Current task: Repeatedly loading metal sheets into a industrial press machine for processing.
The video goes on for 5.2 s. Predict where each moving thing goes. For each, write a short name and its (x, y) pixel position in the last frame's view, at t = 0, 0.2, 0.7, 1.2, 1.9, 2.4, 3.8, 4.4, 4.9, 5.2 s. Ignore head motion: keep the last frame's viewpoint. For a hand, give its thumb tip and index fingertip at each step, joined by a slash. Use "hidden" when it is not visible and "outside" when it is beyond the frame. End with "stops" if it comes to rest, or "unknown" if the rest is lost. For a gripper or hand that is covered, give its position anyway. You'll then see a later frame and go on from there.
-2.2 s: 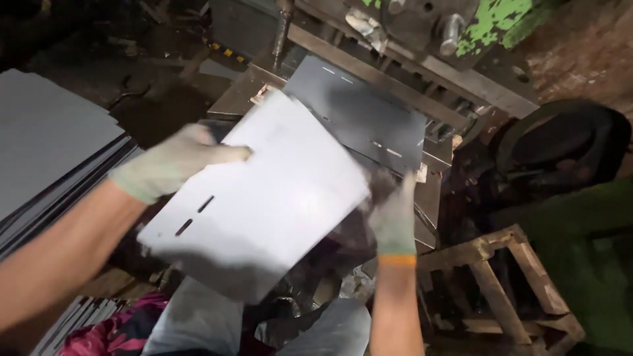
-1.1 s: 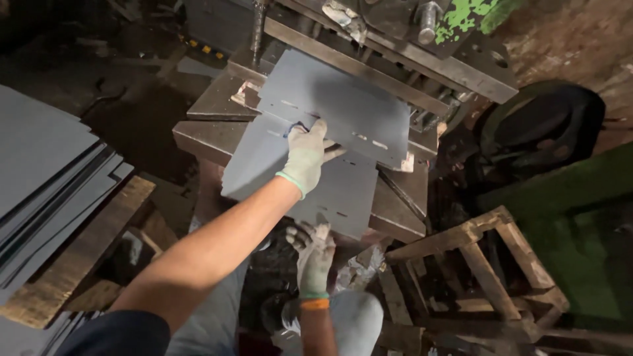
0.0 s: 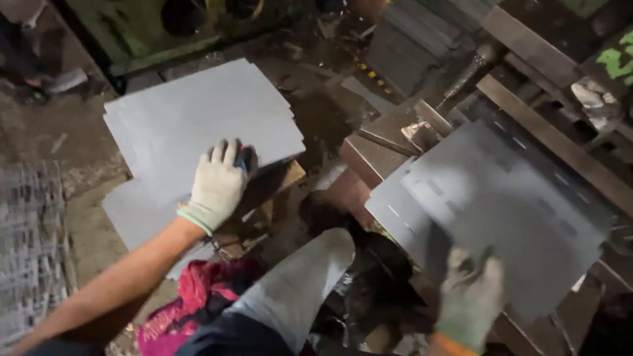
grey metal sheet: (506, 218) (441, 238) (444, 218) stops
grey metal sheet: (203, 124) (209, 103) (493, 202) (521, 189) (522, 207) (521, 201) (397, 291) (456, 221) (512, 193) (507, 191)
grey metal sheet: hidden hidden (256, 112) (256, 112) (256, 112) (222, 125) (503, 193) (544, 205) (402, 264) (383, 266)
left hand: (238, 169)/(238, 147) (239, 97)/(230, 104) (427, 183)/(420, 188) (489, 188)/(474, 189) (407, 180)/(393, 184) (243, 165)/(239, 141) (493, 194)/(477, 200) (403, 169)/(400, 182) (480, 194)/(471, 194) (479, 190)/(469, 188)
right hand: (495, 258)/(491, 243) (447, 289)/(443, 271) (422, 285)/(415, 269) (422, 282)/(416, 270) (550, 248)/(526, 228) (515, 237)/(502, 228) (392, 347)/(398, 329) (537, 247)/(504, 226) (404, 333)/(403, 306) (387, 337)/(385, 318)

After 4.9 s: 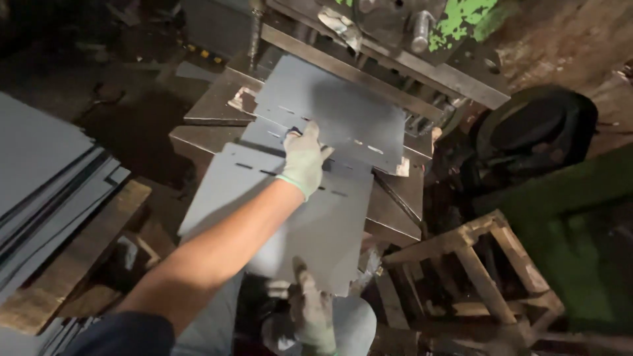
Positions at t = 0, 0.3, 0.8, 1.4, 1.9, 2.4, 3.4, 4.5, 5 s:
grey metal sheet: (331, 112) (329, 113) (332, 120) (350, 148) (289, 189) (291, 186) (291, 186) (291, 186) hidden
grey metal sheet: (277, 218) (266, 229) (282, 241) (267, 141) (337, 137) (326, 115) (336, 114) (317, 149) (297, 223)
grey metal sheet: (35, 158) (35, 158) (35, 158) (35, 158) (35, 158) (35, 158) (35, 158) outside (317, 133)
left hand: (315, 125)/(311, 128) (313, 121)/(308, 124) (308, 163)/(296, 168) (227, 139)/(228, 151) (308, 138)/(303, 139) (316, 133)/(312, 140) (338, 127)/(333, 133) outside (307, 149)/(303, 153)
right hand: (306, 273)/(302, 251) (299, 286)/(294, 271) (327, 291)/(326, 272) (336, 196)/(323, 187) (317, 239)/(303, 232) (315, 239)/(307, 230) (324, 227)/(305, 232) (347, 183)/(340, 179) (296, 256)/(311, 249)

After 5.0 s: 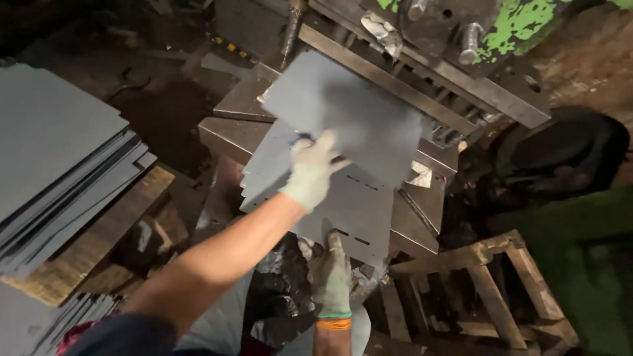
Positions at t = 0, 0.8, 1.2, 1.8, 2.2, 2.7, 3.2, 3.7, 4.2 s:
grey metal sheet: (321, 198) (351, 174) stops
grey metal sheet: (343, 117) (367, 116) (365, 126) (342, 188) (321, 258) (321, 255) (311, 254) (317, 251) (326, 250)
grey metal sheet: (49, 138) (49, 138) (49, 138) (9, 95) (343, 123) (369, 121) (366, 115) stops
left hand: (331, 132)/(326, 137) (361, 126)/(362, 129) (152, 160)/(132, 168) (17, 114)/(15, 108) (325, 129)/(319, 136) (358, 128)/(347, 132) (358, 124)/(347, 130) (365, 122)/(356, 127) (343, 186)/(325, 176)
right hand: (309, 239)/(324, 234) (334, 229)/(325, 217) (394, 154)/(366, 145) (363, 234)/(361, 216) (335, 302)/(343, 282) (330, 291)/(331, 282) (319, 313)/(322, 296) (327, 303)/(326, 288) (344, 294)/(345, 272)

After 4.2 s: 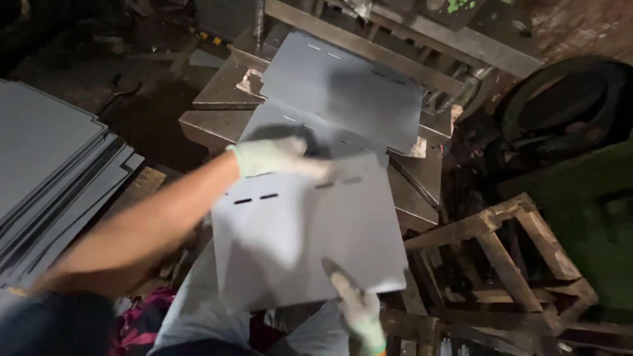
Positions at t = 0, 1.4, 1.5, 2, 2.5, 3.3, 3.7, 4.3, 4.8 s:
grey metal sheet: (309, 235) (346, 102) (343, 107) (345, 103) (336, 188) (284, 168) (284, 168) (284, 168) hidden
grey metal sheet: (343, 94) (279, 227) (278, 238) (262, 216) (287, 109) (347, 104) (314, 110) (306, 192) (281, 196)
grey metal sheet: (42, 148) (42, 148) (42, 148) (42, 148) (42, 148) (42, 148) (42, 148) outside (166, 130)
left hand: (324, 169)/(308, 161) (342, 108)/(336, 115) (340, 108)/(335, 114) (260, 169)/(244, 174) (259, 109)/(253, 115) (337, 107)/(335, 110) (321, 109)/(325, 111) (56, 222)/(25, 196) (106, 147)/(113, 180)
right hand: (334, 280)/(335, 258) (314, 279)/(309, 264) (312, 281)/(312, 267) (366, 218)/(354, 199) (336, 204)/(323, 195) (325, 216)/(313, 208) (346, 174)/(329, 177) (342, 213)/(334, 207) (312, 235)/(307, 226)

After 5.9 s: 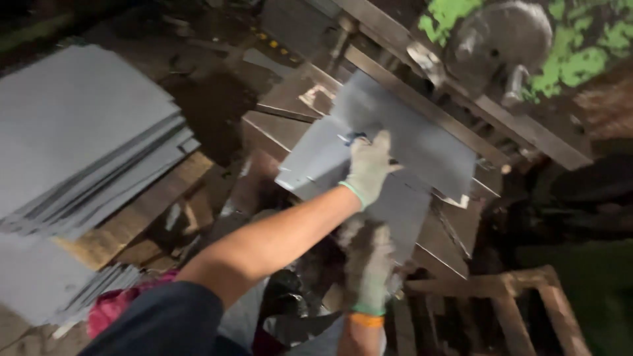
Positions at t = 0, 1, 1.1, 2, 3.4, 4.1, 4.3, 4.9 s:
grey metal sheet: (405, 136) (373, 176) (361, 206) (342, 251) (421, 145) (455, 165) (455, 165) (359, 208)
grey metal sheet: (84, 124) (104, 73) (189, 82) (396, 141) (311, 238) (330, 247) (314, 196) (386, 139)
left hand: (386, 132)/(380, 136) (79, 73)/(96, 100) (157, 95)/(158, 118) (381, 145)/(371, 151) (386, 149)/(379, 149) (361, 194)/(342, 191) (293, 183)/(304, 173) (369, 146)/(358, 144)
right hand: (383, 226)/(368, 216) (394, 221)/(387, 209) (376, 250)/(374, 231) (341, 300)/(338, 284) (335, 297)/(333, 283) (368, 297)/(368, 282) (443, 190)/(406, 180) (363, 256)/(352, 247)

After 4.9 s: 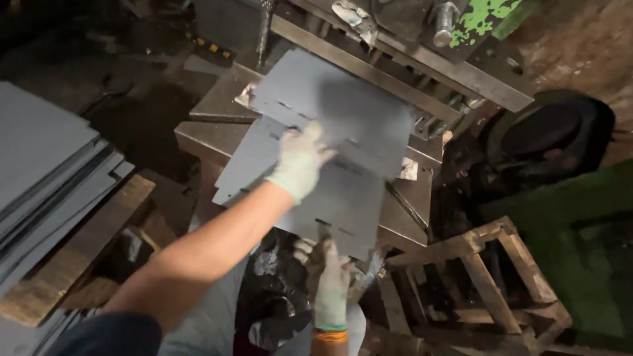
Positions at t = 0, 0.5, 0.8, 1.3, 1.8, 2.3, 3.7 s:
grey metal sheet: (332, 114) (339, 113) (339, 114) (345, 118) (346, 133) (316, 184) hidden
stack of slotted metal sheets: hidden hidden hidden hidden hidden (314, 187) (314, 200)
left hand: (315, 124)/(305, 124) (331, 126)/(322, 131) (329, 125)/(320, 129) (334, 120)/(330, 126) (257, 237)/(268, 240) (235, 231)/(247, 237) (263, 168)/(264, 175)
right hand: (331, 239)/(320, 231) (335, 232)/(303, 236) (328, 234)/(304, 231) (338, 230)/(313, 227) (367, 175)/(361, 166) (361, 242)/(353, 232) (375, 234)/(371, 227)

